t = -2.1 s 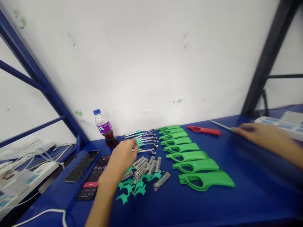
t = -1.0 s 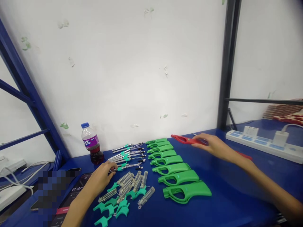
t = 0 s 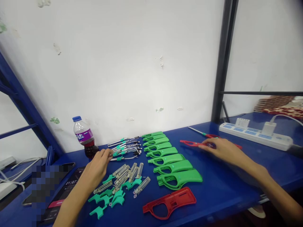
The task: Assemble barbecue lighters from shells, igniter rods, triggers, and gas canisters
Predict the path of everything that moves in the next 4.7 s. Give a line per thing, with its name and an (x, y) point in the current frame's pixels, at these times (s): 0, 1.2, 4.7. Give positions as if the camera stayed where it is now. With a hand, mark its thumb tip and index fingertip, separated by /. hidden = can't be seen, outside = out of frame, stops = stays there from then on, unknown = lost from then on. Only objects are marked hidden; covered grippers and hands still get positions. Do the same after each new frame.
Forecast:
red lighter shell cover half: (197, 144) (197, 148) (197, 151)
metal igniter rod with teal collar and wires: (119, 158) (116, 152) (137, 210)
left hand: (110, 156)/(112, 158) (107, 153)/(112, 152) unknown
right hand: (199, 145)/(201, 146) (202, 149)/(200, 150) (177, 202)/(176, 202)

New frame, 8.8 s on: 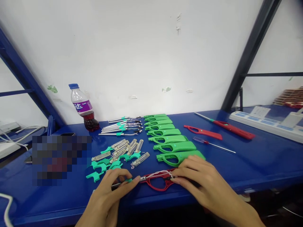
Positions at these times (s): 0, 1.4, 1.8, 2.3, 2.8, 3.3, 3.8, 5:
metal igniter rod with teal collar and wires: (130, 181) (128, 183) (128, 181) (114, 186) (115, 183) (116, 182) (116, 182) (123, 177)
teal plastic trigger: (94, 176) (94, 177) (133, 178) (160, 179) (162, 178) stops
left hand: (124, 184)/(139, 183) (111, 167)/(107, 172) (125, 179)/(122, 177) (146, 177)/(150, 179) (151, 177)/(154, 178) (152, 177)/(156, 177) (153, 175)/(157, 176) (144, 175)/(156, 173)

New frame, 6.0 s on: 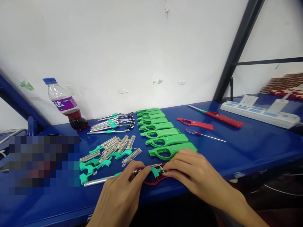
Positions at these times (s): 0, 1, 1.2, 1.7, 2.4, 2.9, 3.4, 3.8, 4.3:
metal igniter rod with teal collar and wires: (116, 177) (115, 176) (116, 176) (115, 177) (105, 185) (105, 185) (109, 184) (118, 180) (118, 179)
left hand: (135, 174)/(152, 167) (133, 173)/(151, 168) (135, 171)/(152, 167) (136, 171)/(152, 167) (137, 174)/(153, 168) (148, 182)/(156, 170) (155, 181)/(157, 170) stops
right hand: (166, 174)/(162, 173) (166, 174)/(164, 172) (166, 171)/(164, 170) (166, 172)/(164, 171) (167, 169)/(165, 169) (167, 171)/(165, 171) (165, 175)/(167, 173) (165, 175)/(168, 176) (167, 178)/(166, 179)

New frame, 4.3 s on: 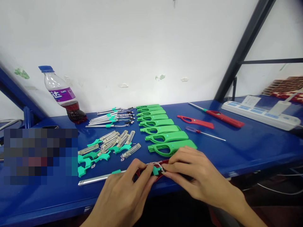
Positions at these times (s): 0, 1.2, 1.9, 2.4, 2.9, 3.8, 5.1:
left hand: (153, 175)/(155, 167) (149, 177)/(153, 166) (148, 176)/(152, 165) (149, 178)/(152, 167) (151, 175)/(152, 165) (151, 174)/(152, 165) (131, 181)/(152, 162)
right hand: (165, 174)/(165, 174) (164, 168)/(163, 171) (163, 166)/(163, 171) (162, 168)/(162, 173) (163, 166)/(162, 170) (161, 168)/(163, 171) (164, 170)/(159, 160)

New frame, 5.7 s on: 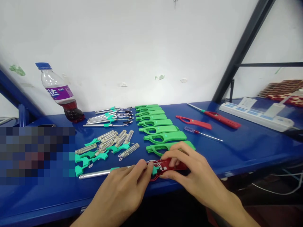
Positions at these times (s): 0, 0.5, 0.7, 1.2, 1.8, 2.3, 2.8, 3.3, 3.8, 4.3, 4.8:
metal igniter rod with teal collar and wires: (115, 170) (113, 170) (114, 170) (115, 169) (128, 164) (124, 168) stops
left hand: (145, 175)/(153, 163) (153, 171)/(154, 172) (155, 171)/(155, 171) (153, 170)/(155, 168) (125, 164)/(133, 160) (126, 166)/(134, 170) (128, 167)/(133, 176) (127, 168)/(129, 182) (126, 168)/(130, 182) stops
right hand: (163, 172)/(161, 162) (160, 172)/(173, 172) (162, 172)/(177, 173) stops

